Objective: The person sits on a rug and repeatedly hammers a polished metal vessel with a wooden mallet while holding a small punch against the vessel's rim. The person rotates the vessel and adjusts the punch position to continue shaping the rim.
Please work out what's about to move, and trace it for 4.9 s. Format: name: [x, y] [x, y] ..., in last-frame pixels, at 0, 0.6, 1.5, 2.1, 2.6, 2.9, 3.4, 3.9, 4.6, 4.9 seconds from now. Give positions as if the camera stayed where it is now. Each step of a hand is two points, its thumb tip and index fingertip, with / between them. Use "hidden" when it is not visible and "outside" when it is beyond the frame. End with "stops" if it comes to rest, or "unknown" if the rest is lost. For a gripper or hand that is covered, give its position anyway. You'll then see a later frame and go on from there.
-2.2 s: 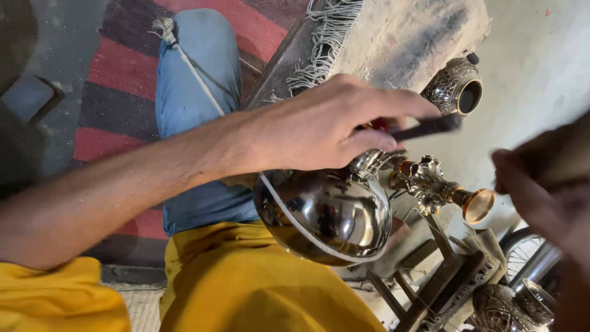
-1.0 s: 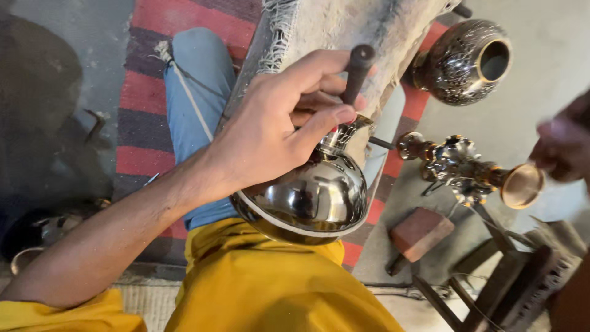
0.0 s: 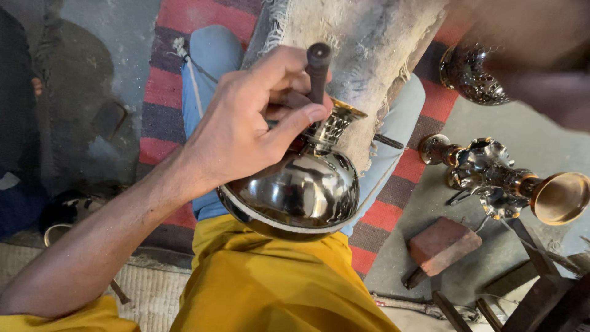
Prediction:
small dark-handled punch: [317, 83] [350, 107] [395, 105] [417, 128] [412, 117] [400, 96] [356, 86] [342, 90] [356, 88] [394, 93]
flat wooden mallet: [535, 32] [567, 65] [579, 153] [536, 173] [538, 139] [505, 81] [557, 37] [495, 35] [436, 38] [564, 110]
left hand: [319, 112]/[316, 76] [343, 125]/[347, 90] [366, 124]/[398, 86] [366, 130]/[435, 122] [364, 108]/[434, 98] [368, 113]/[406, 80] [354, 113]/[360, 66] [340, 114]/[338, 74] [348, 114]/[355, 83] [345, 102]/[409, 76]
right hand: [474, 49]/[481, 57] [520, 102]/[529, 105] [547, 118]/[546, 107] [468, 154]/[510, 157] [464, 136]/[486, 136] [475, 121]/[506, 120] [499, 80]/[520, 69] [489, 99]/[524, 65] [503, 101]/[536, 78] [473, 124]/[487, 122]

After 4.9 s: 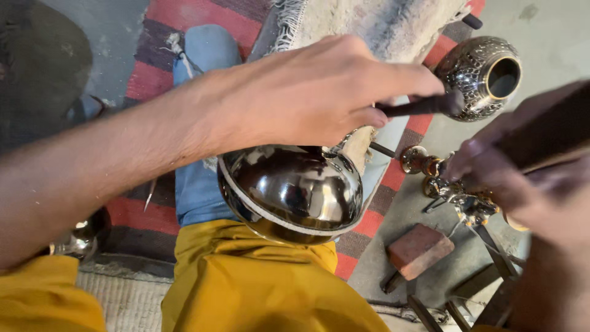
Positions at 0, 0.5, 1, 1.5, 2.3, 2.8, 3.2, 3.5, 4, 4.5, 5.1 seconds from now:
small dark-handled punch: [415, 107] [419, 133] [402, 85] [351, 83] [352, 79] [395, 100] [411, 132] [404, 124] [355, 70] [320, 61] [311, 72]
flat wooden mallet: [549, 131] [510, 123] [567, 60] [413, 32] [449, 26] [577, 87] [551, 196] [545, 166] [478, 22] outside [391, 5]
left hand: [367, 113]/[430, 93] [369, 122]/[442, 119] [371, 110]/[411, 62] [346, 112]/[342, 72] [346, 107]/[348, 69] [365, 116]/[429, 85] [364, 121]/[414, 127] [367, 128]/[416, 123] [337, 97]/[364, 34] [322, 89]/[318, 52] [311, 97]/[315, 68]
right hand: [472, 139]/[483, 138] [468, 159]/[473, 165] [501, 102]/[507, 112] [504, 78]/[514, 84] [509, 78]/[519, 80] [496, 135]/[505, 138] [470, 164]/[480, 170] [457, 159]/[477, 162] [501, 94]/[526, 79] [490, 63]/[502, 31] [519, 62]/[522, 14]

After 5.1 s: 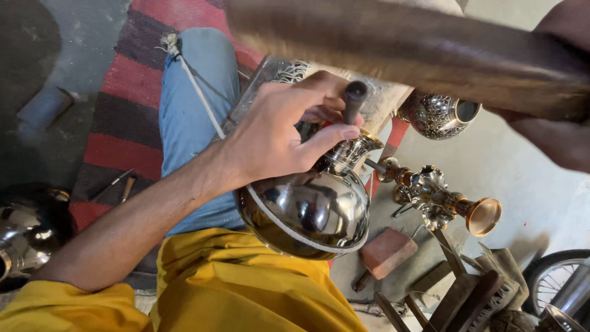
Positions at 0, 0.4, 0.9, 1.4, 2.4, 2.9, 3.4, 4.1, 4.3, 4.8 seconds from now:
small dark-handled punch: [351, 111] [377, 116] [415, 124] [416, 157] [342, 94] [335, 96] [359, 97] [390, 125] [370, 127] [349, 83]
flat wooden mallet: [406, 51] [399, 91] [572, 155] [535, 204] [486, 17] [401, 46] [419, 58] outside [466, 139] [529, 10]
left hand: [350, 133]/[355, 108] [350, 139]/[357, 108] [377, 134]/[446, 108] [381, 151]/[436, 153] [337, 118]/[339, 92] [333, 119]/[340, 98] [351, 123]/[353, 93] [365, 140]/[422, 112] [351, 147]/[377, 128] [336, 109]/[357, 78]
right hand: [506, 115]/[513, 80] [503, 112]/[512, 86] [517, 160]/[517, 168] [468, 186]/[465, 194] [498, 93]/[505, 56] [524, 92]/[521, 40] [514, 107]/[518, 85] [528, 167]/[535, 174] [498, 161]/[522, 157] [492, 97]/[519, 81]

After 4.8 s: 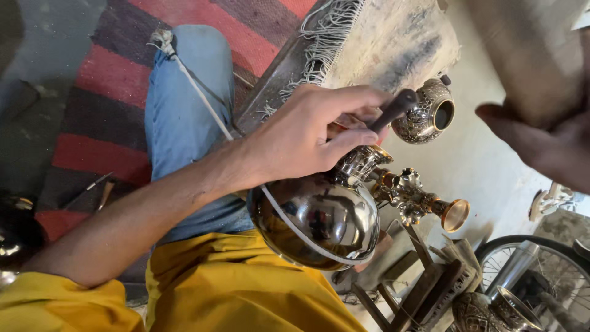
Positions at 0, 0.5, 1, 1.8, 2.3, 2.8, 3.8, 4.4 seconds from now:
small dark-handled punch: [387, 115] [360, 111] [353, 112] [391, 116] [406, 154] [389, 129] [334, 99] [332, 95]
flat wooden mallet: [521, 55] [405, 67] [407, 59] [447, 69] [566, 194] [562, 88] [384, 8] outside
left hand: [373, 138]/[394, 111] [355, 137]/[353, 118] [352, 138]/[356, 113] [379, 136]/[404, 112] [376, 158]/[421, 147] [370, 149]/[404, 119] [341, 122]/[335, 102] [336, 117]/[333, 89]
right hand: [484, 124]/[507, 113] [480, 112]/[483, 64] [507, 107]/[501, 61] [499, 146]/[522, 121] [509, 184]/[513, 186] [497, 165]/[509, 155] [472, 78]/[486, 40] [427, 55]/outside

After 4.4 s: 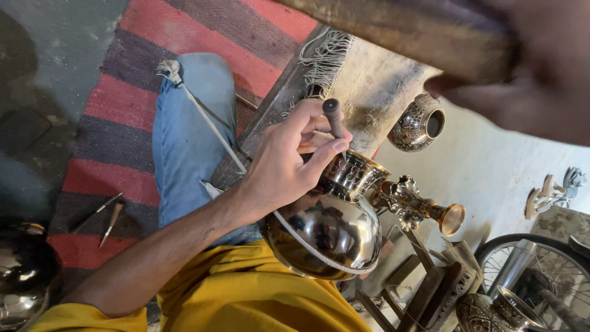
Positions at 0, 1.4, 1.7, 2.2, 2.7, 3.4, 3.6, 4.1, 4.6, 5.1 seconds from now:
small dark-handled punch: [336, 125] [349, 132] [385, 159] [392, 162] [397, 199] [401, 179] [401, 179] [392, 169] [374, 144] [366, 135]
flat wooden mallet: [406, 30] [387, 71] [534, 162] [441, 146] [509, 228] [516, 187] [523, 217] [522, 186] [538, 108] [425, 82]
left hand: [340, 145]/[336, 120] [350, 154]/[360, 125] [367, 179]/[397, 144] [378, 178]/[407, 149] [370, 197]/[414, 193] [377, 185]/[416, 175] [373, 186]/[416, 177] [367, 179]/[400, 164] [362, 165]/[381, 132] [360, 160]/[374, 130]
right hand: [416, 96]/[415, 47] [457, 129]/[469, 87] [485, 192]/[488, 194] [467, 199]/[484, 191] [443, 217]/[454, 217] [466, 208]/[473, 210] [482, 206]/[485, 207] [479, 171]/[480, 182] [493, 121]/[514, 130] [454, 126]/[472, 105]

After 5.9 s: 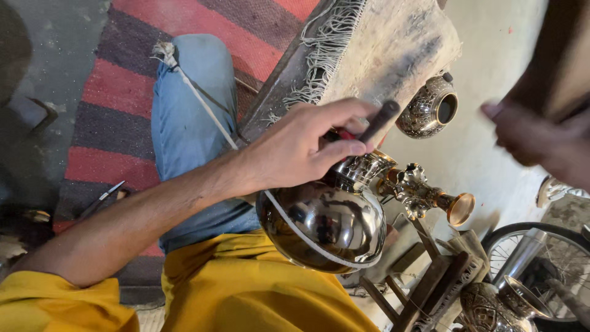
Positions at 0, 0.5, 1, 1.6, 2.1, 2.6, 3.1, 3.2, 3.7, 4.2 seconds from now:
polished dark metal vase: [324, 217] [324, 217] [324, 217] [324, 217] [324, 217] [323, 205] [352, 215] [374, 207] [388, 182] [366, 156]
small dark-handled punch: [376, 125] [370, 166] [377, 177] [389, 149] [381, 151] [227, 164] [303, 196] [329, 196] [399, 139] [269, 117]
flat wooden mallet: [558, 60] [450, 178] [502, 219] [526, 145] [450, 146] [434, 212] [486, 233] [519, 233] [581, 158] [377, 218]
left hand: [367, 150]/[387, 120] [364, 176]/[392, 178] [359, 176]/[405, 180] [360, 160]/[403, 137] [365, 166]/[397, 142] [257, 170]/[234, 151] [323, 200]/[315, 189] [352, 193]/[348, 184] [410, 148]/[423, 121] [272, 102]/[274, 97]
right hand: [475, 118]/[493, 124] [477, 183]/[501, 181] [462, 213]/[483, 215] [494, 181]/[508, 180] [474, 185]/[492, 178] [379, 266]/[380, 206] [384, 257]/[404, 224] [408, 249]/[420, 213] [474, 172]/[482, 173] [363, 211]/[354, 202]

